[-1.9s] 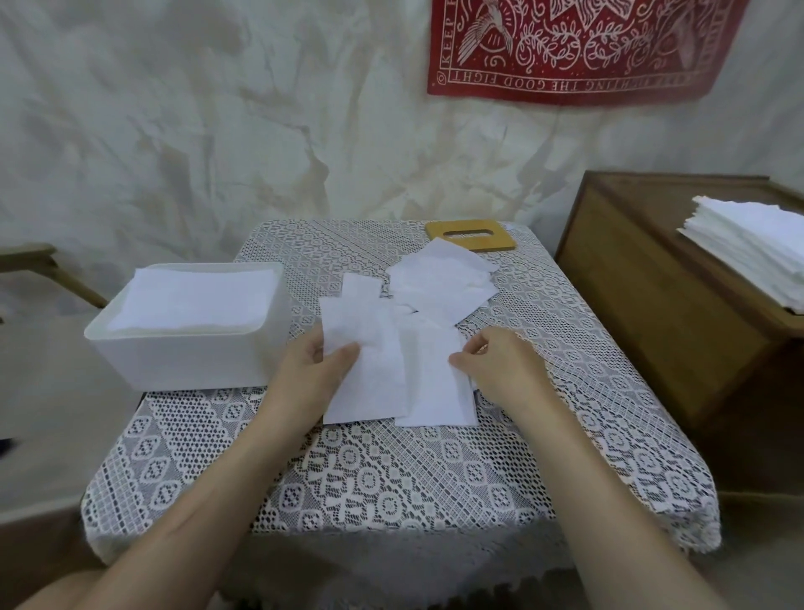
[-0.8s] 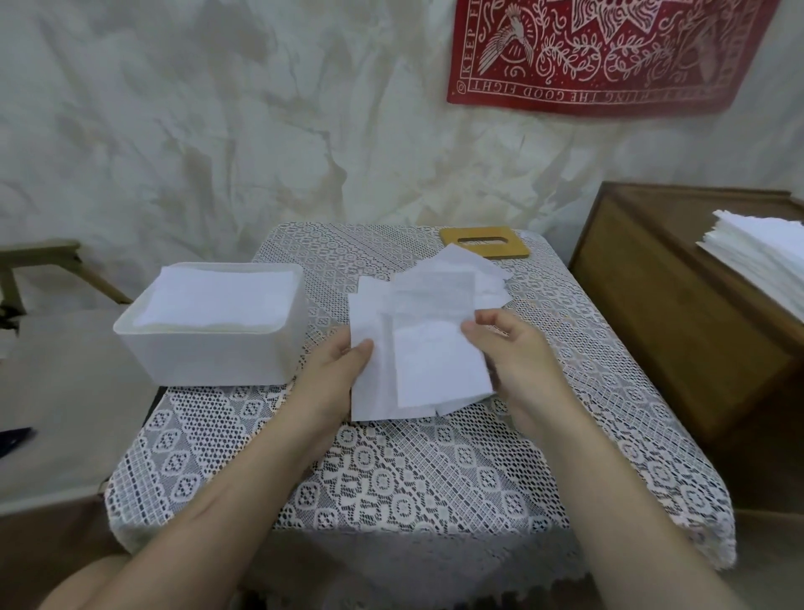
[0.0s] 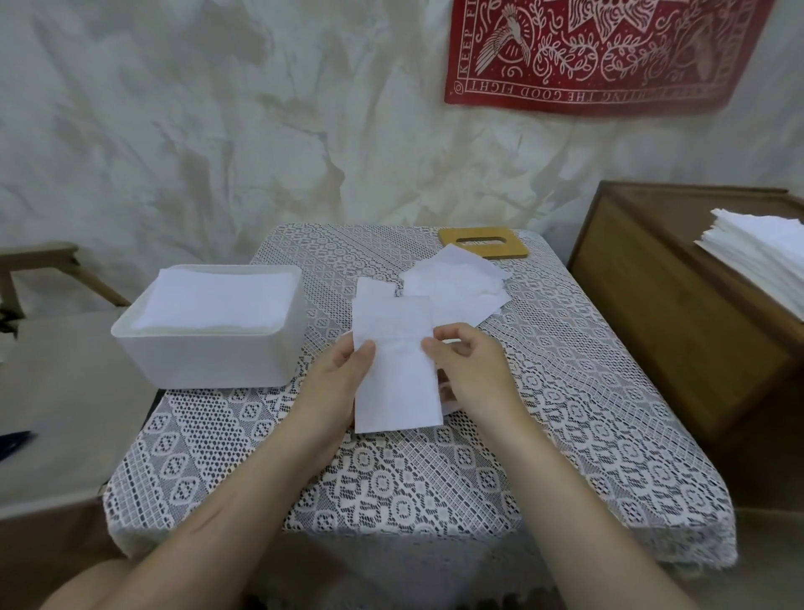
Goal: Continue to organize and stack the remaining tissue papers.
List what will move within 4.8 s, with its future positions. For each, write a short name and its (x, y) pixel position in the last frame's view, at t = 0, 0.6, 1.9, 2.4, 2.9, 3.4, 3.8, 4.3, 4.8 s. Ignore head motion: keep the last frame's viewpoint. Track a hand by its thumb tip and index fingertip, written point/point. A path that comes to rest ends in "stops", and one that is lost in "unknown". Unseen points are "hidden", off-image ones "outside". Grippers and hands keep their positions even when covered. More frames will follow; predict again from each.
stack of white tissues: (396, 365) (376, 364) (375, 369) (372, 368) (366, 367) stops
white tissue sheet: hidden (442, 364) (481, 379) (478, 380) (482, 380) (520, 401) (478, 384) (475, 373) (473, 380)
left hand: (371, 341)/(390, 334) (363, 348)/(373, 338) (357, 350)/(368, 331) (353, 349)/(368, 331) stops
right hand: (425, 339)/(425, 339) (429, 350)/(427, 360) (477, 353)/(497, 376) (473, 362)/(479, 366) (476, 355)/(477, 354) (503, 380)/(500, 378) (473, 362)/(477, 362) (482, 344)/(490, 351) (482, 362)/(488, 366)

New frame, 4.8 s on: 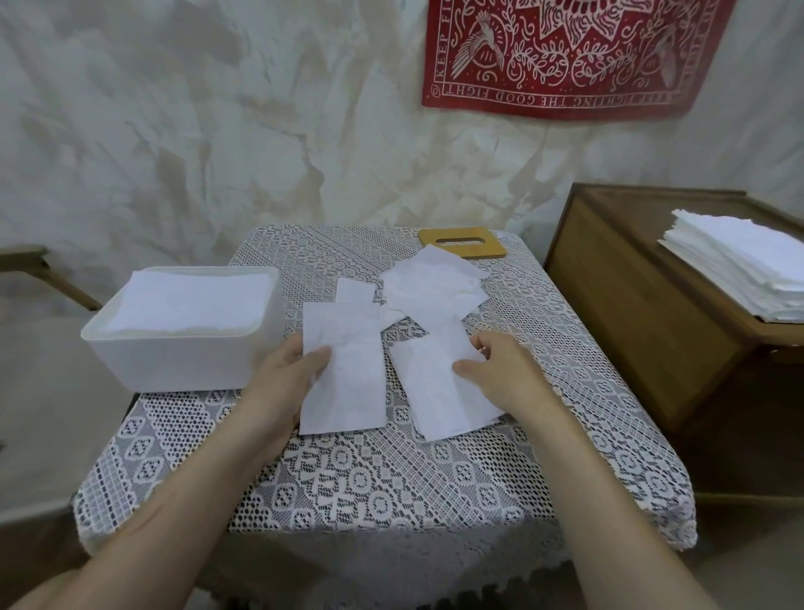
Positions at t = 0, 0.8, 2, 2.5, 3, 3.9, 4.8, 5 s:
white tissue sheet: (450, 377) (438, 384) (426, 381) (428, 382) (427, 381) (428, 385) (421, 325) (400, 359)
right hand: (458, 359)/(465, 363) (435, 367)/(444, 365) (407, 384)/(413, 384) (412, 383)/(411, 390) (415, 379)/(416, 388) (421, 374)/(421, 387) (436, 313)/(433, 301) (415, 337)/(413, 334)

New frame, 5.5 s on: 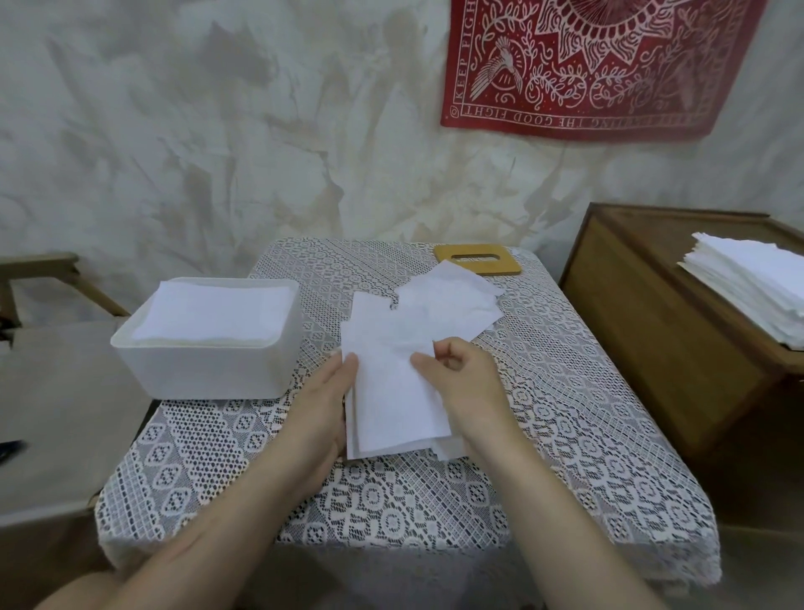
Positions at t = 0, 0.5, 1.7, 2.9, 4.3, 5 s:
stack of white tissues: (387, 390) (383, 383) (359, 375) (364, 377) (375, 390) (388, 388)
white tissue sheet: (450, 448) (450, 448) (441, 360) (479, 371) (405, 374) (389, 383)
left hand: (355, 355)/(367, 346) (366, 366)/(375, 354) (343, 362)/(354, 347) (349, 364)/(361, 350) (365, 356)/(383, 351) (374, 371)/(381, 355)
right hand: (410, 353)/(418, 366) (403, 368)/(404, 372) (441, 344)/(438, 353) (513, 364)/(499, 350) (434, 358)/(432, 363) (422, 361)/(420, 363)

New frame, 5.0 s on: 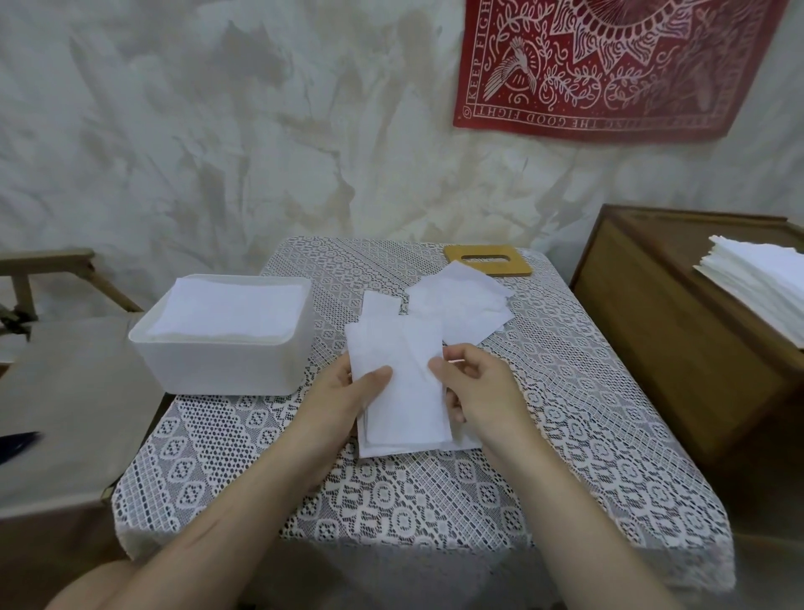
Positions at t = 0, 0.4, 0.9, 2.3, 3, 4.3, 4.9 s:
stack of white tissues: (400, 387) (398, 386) (386, 375) (376, 374) (384, 377) (359, 410) (333, 417)
white tissue sheet: (462, 436) (462, 436) (462, 436) (464, 403) (464, 357) hidden hidden
white tissue sheet: (381, 304) (381, 304) (381, 304) (381, 304) (381, 304) (381, 304) (365, 313)
left hand: (386, 370)/(392, 354) (391, 369)/(394, 353) (379, 360)/(380, 353) (365, 361)/(368, 346) (365, 355)/(379, 348) (340, 395)/(352, 385) (314, 401)/(332, 382)
right hand: (433, 360)/(432, 363) (427, 361)/(428, 365) (441, 366)/(445, 362) (478, 373)/(489, 354) (468, 334)/(458, 334) (428, 342)/(424, 346) (386, 338)/(381, 328)

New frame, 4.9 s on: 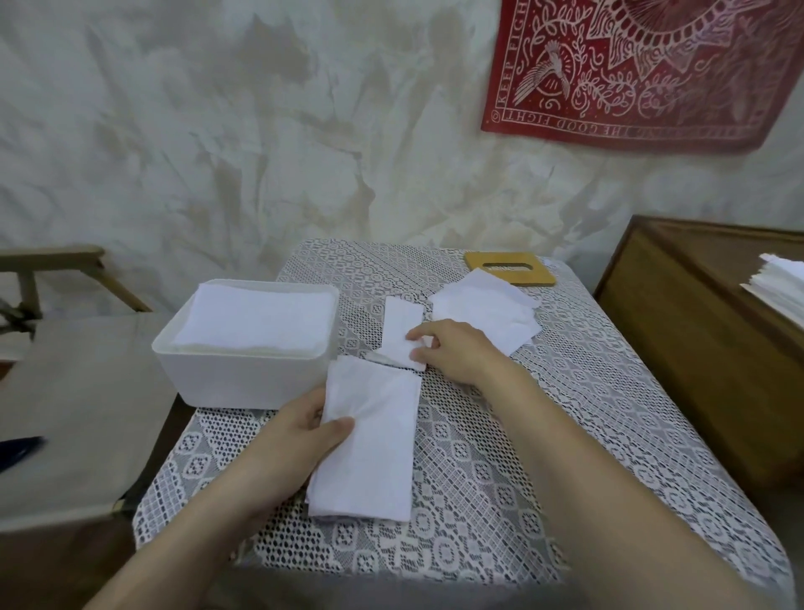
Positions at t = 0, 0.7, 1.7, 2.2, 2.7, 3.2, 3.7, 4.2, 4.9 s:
stack of white tissues: (367, 436) (399, 420) (420, 391) (402, 390) (396, 393) (397, 395) (403, 395) (434, 403) (445, 409)
white tissue sheet: (402, 327) (500, 377) (626, 396) (528, 396) (506, 382) (506, 407) (517, 404) (536, 378) (496, 408)
white tissue sheet: (392, 358) (392, 358) (392, 358) (392, 358) (392, 358) (392, 358) (463, 415) (457, 378) (452, 399)
left hand: (346, 419)/(365, 399) (377, 401)/(393, 385) (400, 377)/(411, 361) (382, 374)/(395, 363) (373, 378)/(386, 363) (376, 379)/(389, 363) (381, 378)/(394, 363) (412, 366)/(412, 359) (420, 369)/(437, 367)
right hand: (413, 349)/(407, 339) (511, 373)/(506, 373) (555, 352)/(574, 381) (521, 371)/(527, 394) (494, 373)/(486, 372) (481, 396)/(510, 393) (497, 387)/(494, 381) (500, 365)/(494, 355) (486, 381)/(486, 395)

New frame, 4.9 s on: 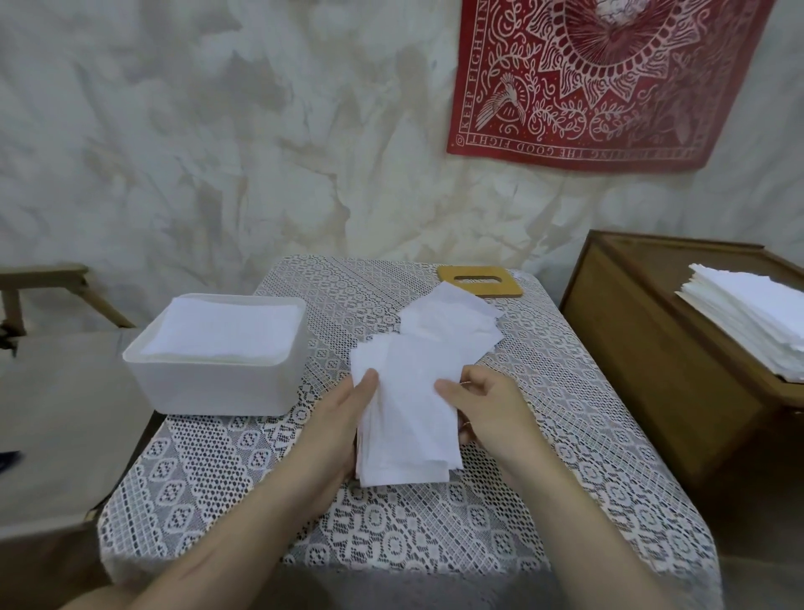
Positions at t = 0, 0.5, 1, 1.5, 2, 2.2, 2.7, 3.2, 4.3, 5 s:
stack of white tissues: (400, 411) (401, 413) (375, 389) (371, 391) (363, 398) (368, 398) (367, 399) (363, 399) (377, 405) (389, 405)
loose pile of white tissues: (451, 321) (451, 321) (451, 321) (442, 324) (456, 361) (463, 344) stops
white tissue sheet: hidden hidden hidden hidden (450, 385) (450, 384) (446, 385) (470, 395) (475, 405) (418, 399)
left hand: (375, 373)/(394, 372) (393, 403)/(389, 382) (364, 376)/(364, 360) (359, 377)/(360, 361) (351, 387)/(354, 371) (356, 387)/(359, 370) (356, 390)/(360, 375) (353, 390)/(358, 380) (368, 396)/(373, 380) (371, 392)/(379, 372)
right hand: (439, 385)/(441, 398) (419, 400)/(416, 405) (482, 335)/(471, 317) (479, 312)/(473, 309) (488, 387)/(480, 406) (475, 373)/(479, 377) (472, 372)/(470, 380) (501, 388)/(500, 394) (485, 385)/(492, 406) (430, 364)/(435, 376)

